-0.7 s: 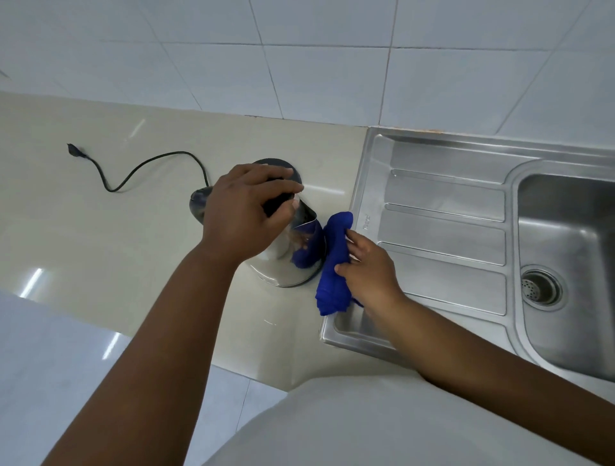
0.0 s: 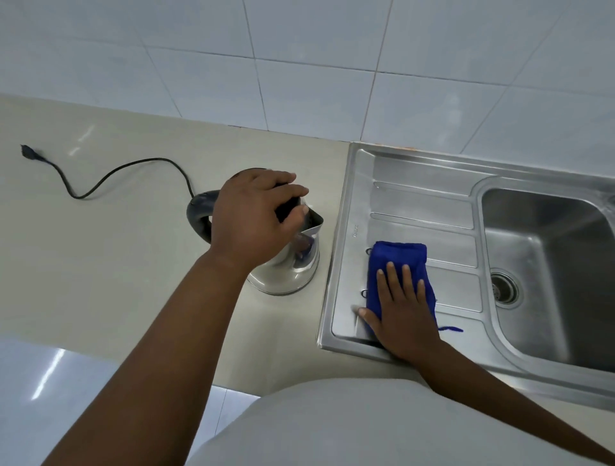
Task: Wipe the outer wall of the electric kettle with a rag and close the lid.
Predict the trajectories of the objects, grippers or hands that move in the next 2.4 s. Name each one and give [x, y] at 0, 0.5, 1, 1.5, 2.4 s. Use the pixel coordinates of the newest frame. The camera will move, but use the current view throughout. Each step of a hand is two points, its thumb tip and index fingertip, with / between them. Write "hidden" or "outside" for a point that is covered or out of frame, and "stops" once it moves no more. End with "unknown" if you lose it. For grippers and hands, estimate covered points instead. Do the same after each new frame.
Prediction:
steel electric kettle with black lid and handle: [274, 240] [268, 238] [270, 236] [270, 231] [243, 155]
left hand: [300, 202]/[302, 192] [290, 191]/[292, 182] [206, 248]/[204, 219] [212, 238]/[211, 226] [191, 164]/[190, 153]
right hand: [362, 302]/[383, 282] [314, 277]/[332, 237] [299, 276]/[306, 229] [301, 272]/[302, 225] [269, 183]/[270, 159]

